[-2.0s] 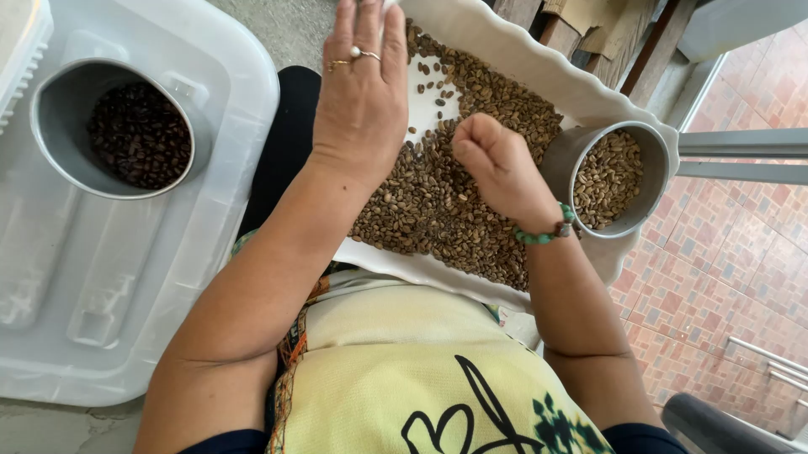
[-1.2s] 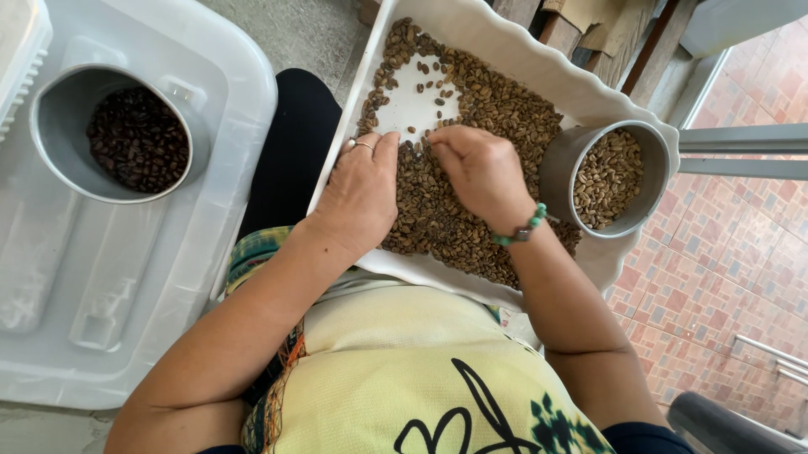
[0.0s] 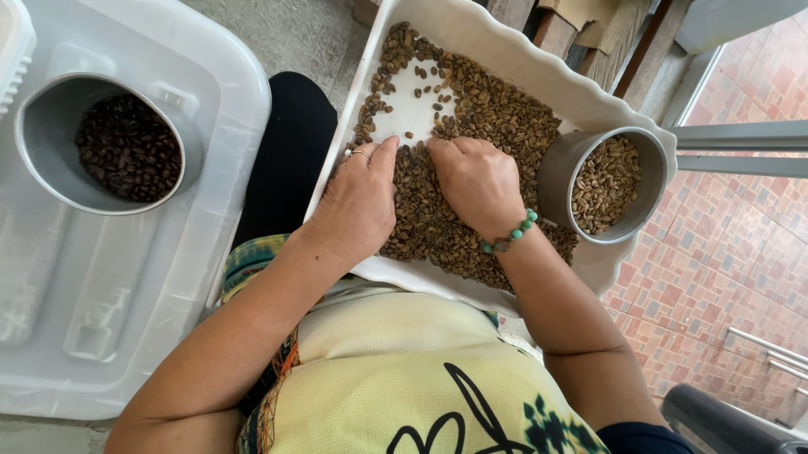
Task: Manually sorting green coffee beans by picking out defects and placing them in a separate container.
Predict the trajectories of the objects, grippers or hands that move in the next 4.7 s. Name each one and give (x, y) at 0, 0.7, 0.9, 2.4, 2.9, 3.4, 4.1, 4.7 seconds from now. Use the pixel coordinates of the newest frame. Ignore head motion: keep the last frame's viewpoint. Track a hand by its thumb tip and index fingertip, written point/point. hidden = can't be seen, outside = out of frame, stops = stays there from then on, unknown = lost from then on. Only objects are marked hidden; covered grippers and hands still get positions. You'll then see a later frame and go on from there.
right hand: (441, 151)/(434, 146) (436, 151)/(435, 146) (441, 154)/(442, 152) (407, 178)/(405, 165) (421, 162)/(414, 175) (437, 158)/(429, 175) (425, 185)/(419, 182) (437, 186)/(430, 180)

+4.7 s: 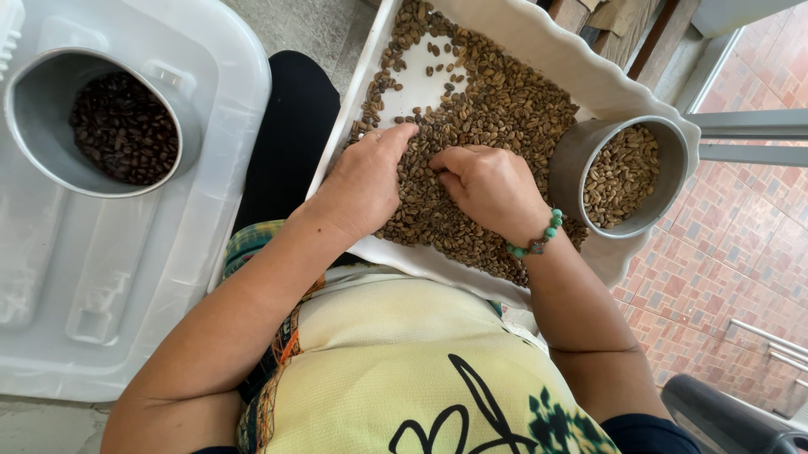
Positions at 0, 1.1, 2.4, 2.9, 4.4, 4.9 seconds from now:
left hand: (386, 170)/(414, 126) (415, 133)/(410, 110) (417, 126)/(418, 130) (419, 124)/(419, 138) (426, 130)/(407, 173) (422, 128)/(408, 173)
right hand: (445, 174)/(438, 167) (464, 160)/(464, 155) (398, 189)/(415, 193) (508, 152)/(503, 167) (413, 201)/(412, 200) (419, 190)/(422, 208)

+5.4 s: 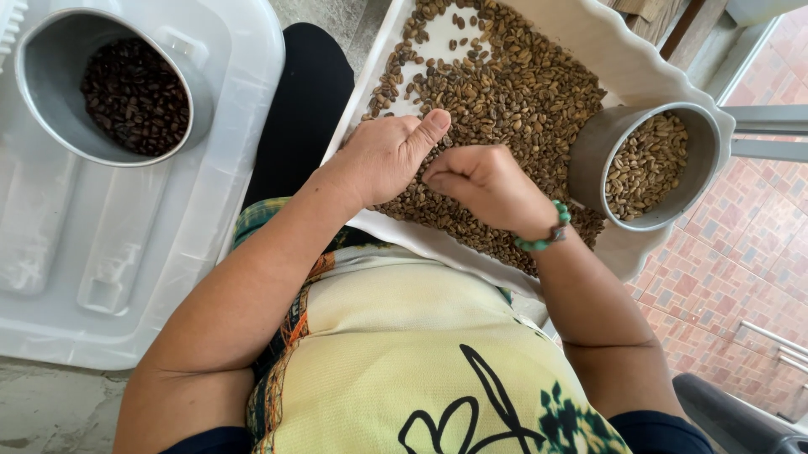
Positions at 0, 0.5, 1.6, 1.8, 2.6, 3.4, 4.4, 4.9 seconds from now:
right hand: (432, 173)/(422, 179) (417, 192)/(435, 186) (450, 178)/(442, 180) (464, 183)/(446, 184) (378, 216)/(371, 206) (395, 207)/(392, 199) (441, 199)/(427, 209) (385, 206)/(386, 204)

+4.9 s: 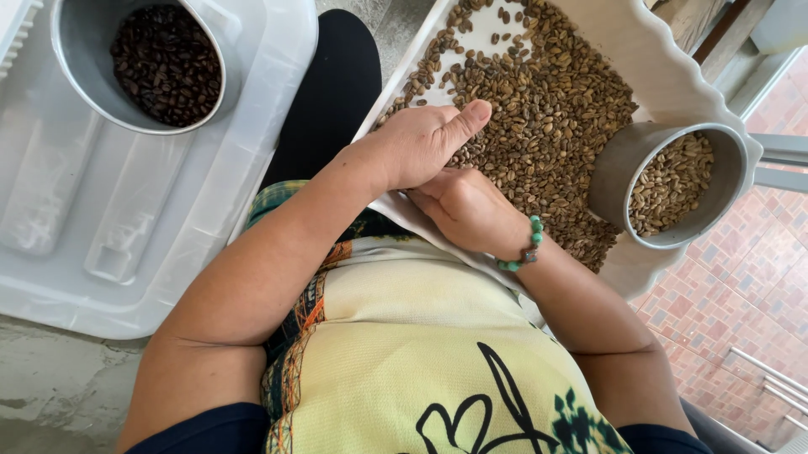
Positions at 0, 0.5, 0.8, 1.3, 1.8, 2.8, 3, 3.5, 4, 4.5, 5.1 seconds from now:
left hand: (489, 102)/(462, 145) (489, 101)/(463, 146) (491, 101)/(461, 144) (492, 100)/(474, 141) (492, 102)/(486, 139) (477, 142)/(472, 111) (480, 152)/(454, 118) (480, 131)/(462, 136) (473, 122)/(462, 138) (468, 112)/(455, 141) (470, 111)/(453, 143)
right hand: (409, 197)/(409, 195) (413, 206)/(401, 209) (410, 208)/(404, 205) (423, 218)/(414, 214) (432, 216)/(432, 230) (515, 149)/(501, 149) (502, 154)/(492, 160) (447, 193)/(457, 183) (459, 174)/(456, 181) (481, 159)/(472, 174) (482, 159)/(465, 172)

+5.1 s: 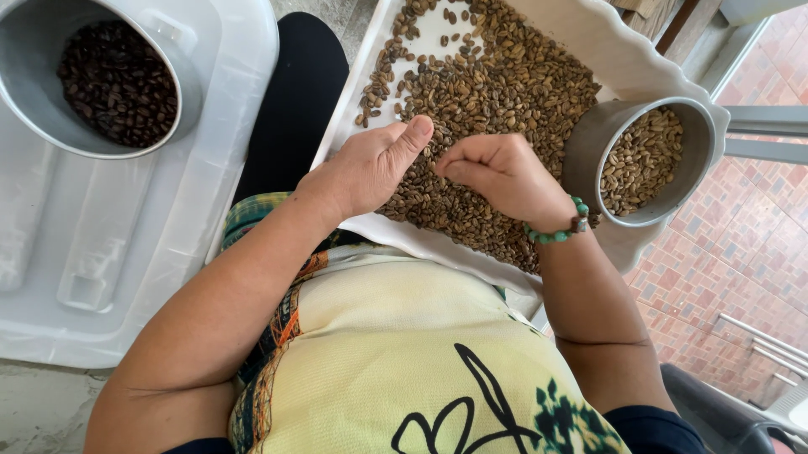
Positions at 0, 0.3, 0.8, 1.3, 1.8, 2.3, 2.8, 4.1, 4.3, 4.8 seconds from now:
left hand: (428, 111)/(421, 141) (428, 110)/(422, 139) (430, 107)/(420, 137) (428, 112)/(423, 143) (417, 124)/(418, 144) (419, 115)/(423, 126) stops
right hand: (448, 156)/(434, 171) (442, 178)/(435, 178) (424, 205)/(428, 198) (464, 178)/(451, 186) (542, 104)/(532, 103) (503, 128)/(501, 118) (495, 129)/(490, 119) (479, 139)/(469, 133) (468, 143)/(465, 133) (460, 141)/(459, 139)

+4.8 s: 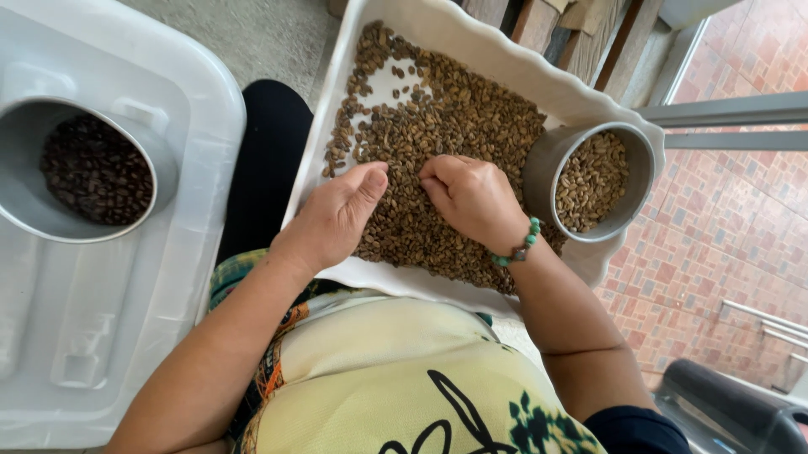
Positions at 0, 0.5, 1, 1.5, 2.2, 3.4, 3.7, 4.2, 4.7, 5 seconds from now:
left hand: (380, 167)/(392, 168) (375, 164)/(391, 157) (371, 164)/(385, 153) (373, 166)/(392, 163) (373, 165)/(392, 162) (378, 166)/(394, 167) stops
right hand: (425, 180)/(424, 178) (428, 173)/(433, 179) (443, 176)/(440, 181) (458, 194)/(455, 196) (449, 206)/(453, 209) (440, 220)/(437, 212) (431, 223)/(435, 213) (427, 224)/(432, 220) (460, 205)/(461, 213) (457, 210)/(438, 216)

